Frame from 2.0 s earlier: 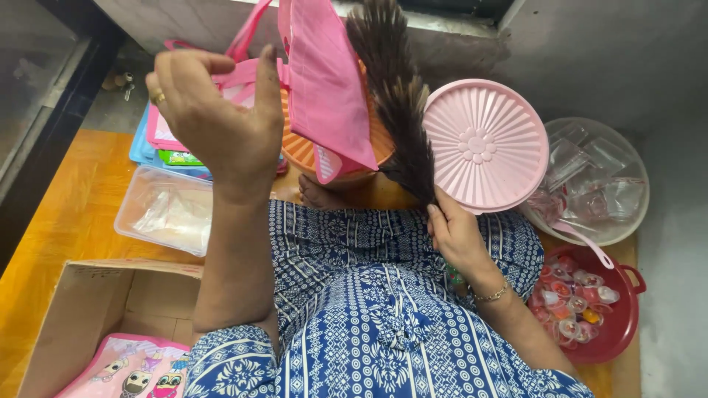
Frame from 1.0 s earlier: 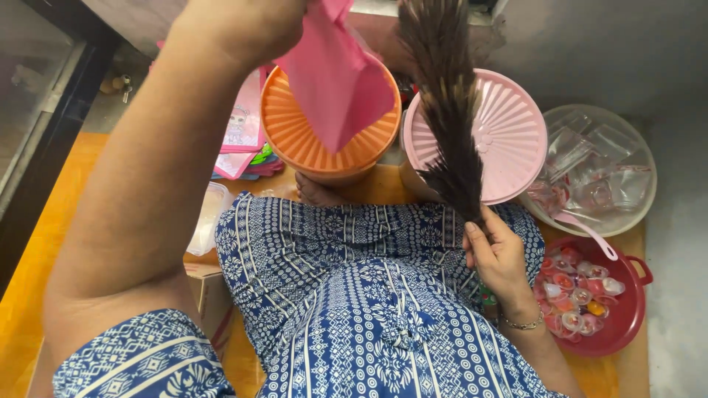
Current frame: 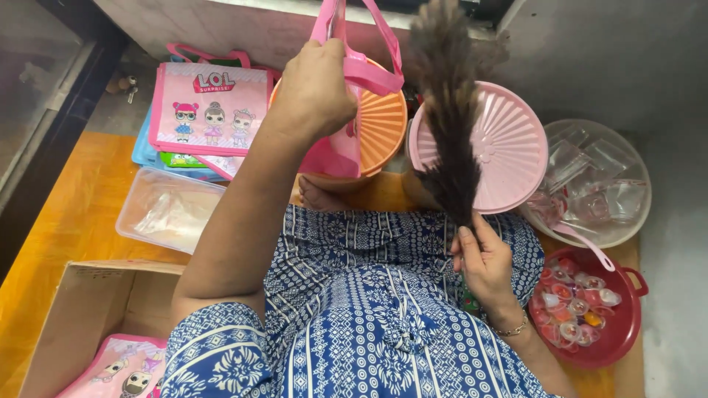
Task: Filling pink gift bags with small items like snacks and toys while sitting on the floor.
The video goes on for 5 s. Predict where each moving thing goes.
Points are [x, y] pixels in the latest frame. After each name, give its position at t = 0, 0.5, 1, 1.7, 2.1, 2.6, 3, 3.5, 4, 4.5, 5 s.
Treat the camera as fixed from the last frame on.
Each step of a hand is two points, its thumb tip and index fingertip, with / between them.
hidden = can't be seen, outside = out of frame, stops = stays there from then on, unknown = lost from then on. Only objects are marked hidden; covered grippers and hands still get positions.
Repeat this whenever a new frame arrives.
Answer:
pink LOL gift bag: [341, 122] [325, 98] [318, 92] [311, 87] [303, 88] [314, 93] [314, 97] [311, 126] [301, 98] [303, 93] [301, 92]
brown feather duster: [451, 122] [392, 108] [414, 103] [359, 104] [375, 109] [388, 107] [386, 106] [346, 113] [354, 110] [379, 115] [381, 113]
left hand: [339, 89]/[338, 66] [299, 96]/[301, 80] [238, 113]/[268, 118] [377, 166]/[328, 129] [305, 132]/[317, 126] [319, 137]/[317, 123] [311, 145]/[316, 129] [358, 168]/[341, 146] [335, 151]/[338, 146] [303, 134]/[305, 119] [261, 114]/[279, 111]
right hand: [462, 233]/[464, 202] [421, 201]/[414, 170] [434, 209]/[428, 182] [393, 220]/[384, 183] [404, 220]/[399, 186] [412, 211]/[408, 178] [410, 209]/[403, 177] [399, 221]/[389, 189] [398, 217]/[386, 185] [417, 216]/[411, 186] [409, 216]/[404, 184]

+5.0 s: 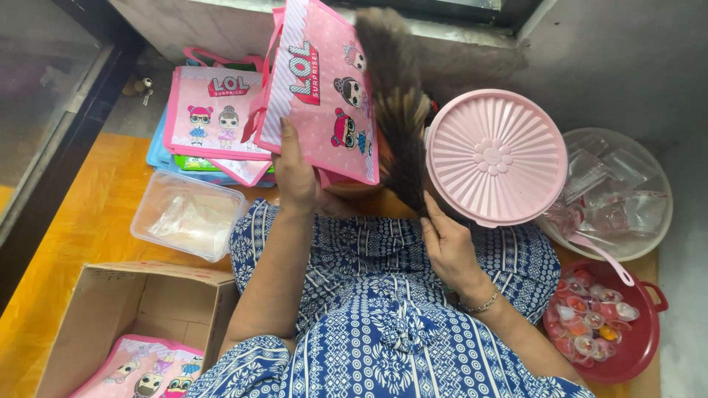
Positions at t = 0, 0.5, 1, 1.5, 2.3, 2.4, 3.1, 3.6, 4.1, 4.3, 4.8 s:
pink LOL gift bag: [323, 94] [323, 92] [324, 118] [332, 110] [346, 101] [347, 98] [346, 79] [335, 100] [342, 101] [346, 104] [354, 114]
brown feather duster: [400, 116] [424, 110] [369, 117] [417, 105] [469, 109] [476, 110] [377, 164] [450, 118] [464, 121] [456, 116] [425, 135]
left hand: [285, 115]/[301, 113] [260, 100]/[283, 93] [275, 97]/[279, 91] [264, 99]/[268, 85] [337, 192]/[308, 138] [331, 179]/[307, 145] [309, 153]/[305, 147] [312, 150]/[291, 124] [287, 116]/[285, 91] [260, 56]/[212, 27] [390, 48]/[371, 30]
right hand: [426, 220]/[421, 188] [447, 222]/[444, 192] [448, 225]/[439, 196] [451, 219]/[445, 188] [465, 230]/[471, 201] [462, 232]/[469, 204] [454, 250]/[446, 232] [467, 237]/[453, 231] [469, 212]/[471, 174] [469, 232]/[472, 193] [461, 248]/[457, 211]

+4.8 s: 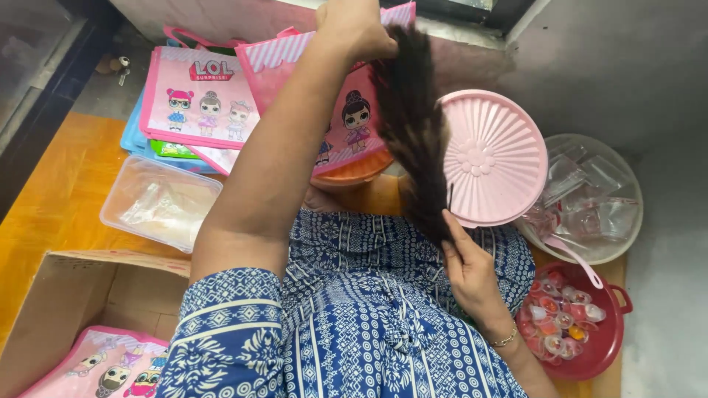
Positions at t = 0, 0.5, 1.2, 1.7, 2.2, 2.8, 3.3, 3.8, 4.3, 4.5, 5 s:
pink LOL gift bag: [345, 111] [351, 109] [336, 109] [334, 107] [332, 105] [356, 96] [360, 96] [341, 108] [339, 107] [347, 106] [354, 89]
brown feather duster: [416, 135] [482, 124] [488, 127] [361, 165] [478, 126] [456, 157] [466, 140] [395, 132] [398, 128] [415, 131] [490, 129]
left hand: [385, 46]/[366, 27] [384, 68]/[376, 39] [331, 79]/[314, 75] unknown
right hand: [446, 248]/[443, 212] [467, 250]/[473, 212] [471, 221]/[479, 185] [432, 228]/[418, 204] [493, 222]/[493, 190] [487, 247]/[482, 215] [487, 247]/[486, 212] [423, 215]/[413, 184] [428, 214]/[421, 182] [441, 223]/[438, 192] [495, 230]/[495, 201]

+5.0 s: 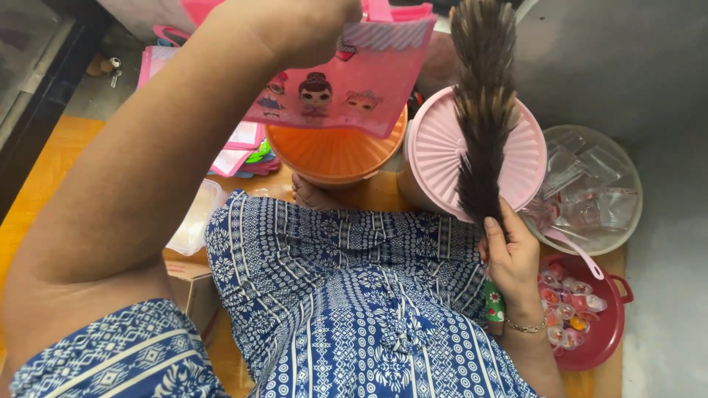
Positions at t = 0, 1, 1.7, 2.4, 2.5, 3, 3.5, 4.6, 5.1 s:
pink LOL gift bag: [343, 77] [319, 82] [303, 102] [298, 111] [306, 94] [291, 93] [291, 94] [289, 75] [290, 80]
brown feather duster: [483, 116] [380, 112] [359, 85] [331, 101] [389, 95] [355, 97] [307, 111] [250, 130] [265, 144]
left hand: [332, 42]/[343, 31] [321, 103]/[308, 77] [321, 145]/[304, 114] [258, 108]/[296, 84] [250, 108]/[282, 81] [229, 105]/[258, 80] [210, 107]/[240, 79] [211, 114]/[239, 94] [208, 113]/[235, 90]
right hand: [489, 219]/[490, 190] [414, 205]/[405, 179] [414, 212]/[403, 172] [388, 206]/[377, 171] [414, 190]/[406, 161] [397, 207]/[392, 171] [387, 212]/[375, 180] [377, 192]/[342, 171] [379, 220]/[348, 195]

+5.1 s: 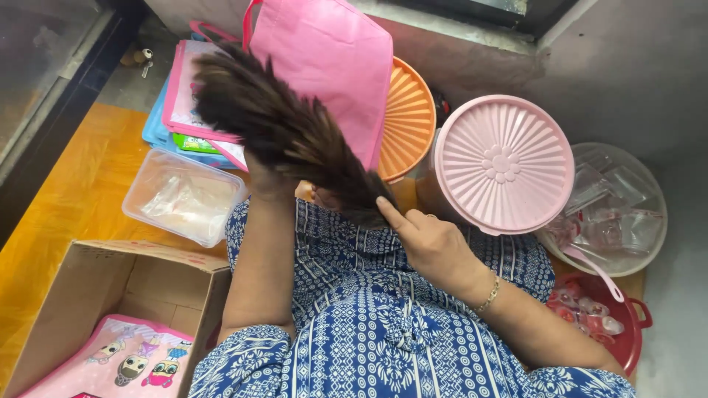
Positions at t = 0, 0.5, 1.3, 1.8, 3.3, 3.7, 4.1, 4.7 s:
pink LOL gift bag: [326, 77] [320, 70] [316, 85] [346, 71] [407, 60] [399, 59] [367, 106] [378, 102]
brown feather duster: [299, 138] [330, 133] [417, 115] [335, 108] [360, 77] [348, 65] [473, 39] [502, 29]
left hand: [245, 105]/[272, 84] [271, 109]/[283, 95] [275, 100]/[285, 87] [293, 107]/[298, 91] [334, 113]/[338, 96] [375, 140]/[383, 134] [322, 117]/[290, 81] [328, 117]/[298, 96]
right hand: [405, 221]/[377, 194] [416, 238]/[400, 209] [451, 213]/[442, 184] [460, 160]/[435, 140] [377, 184]/[398, 133] [363, 156]/[373, 128] [455, 111]/[453, 117] [469, 60]/[468, 55]

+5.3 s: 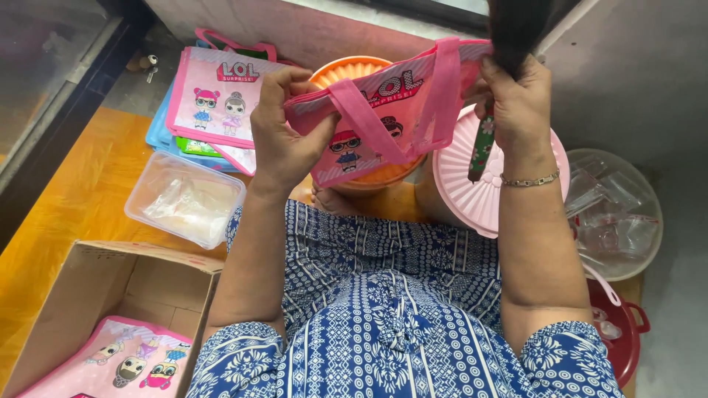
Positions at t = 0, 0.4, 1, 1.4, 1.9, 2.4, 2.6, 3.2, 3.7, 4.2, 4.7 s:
pink LOL gift bag: [382, 113] [402, 112] [384, 106] [367, 104] [338, 106] [353, 110] [349, 99] [331, 101] [367, 91] [356, 92] [345, 102]
brown feather duster: [515, 39] [537, 57] [545, 79] [467, 90] [388, 94] [396, 99] [432, 104] [393, 110] [332, 124] [336, 122] [409, 107]
left hand: [340, 115]/[307, 75] [368, 91]/[373, 79] [284, 106]/[311, 62] [326, 106]/[332, 129] [313, 131]/[334, 153] [337, 121]/[341, 115] [328, 125]/[332, 111] [313, 146]/[312, 128] [347, 147]/[344, 126] [307, 130]/[327, 103] [316, 128]/[334, 116]
right hand: [485, 63]/[486, 60] [501, 102]/[502, 90] [502, 155]/[500, 143] [471, 195]/[466, 177] [419, 205]/[415, 174] [425, 210]/[418, 179] [438, 206]/[436, 175] [418, 225]/[405, 199] [405, 236]/[393, 204] [409, 234]/[399, 204] [432, 216]/[431, 184]

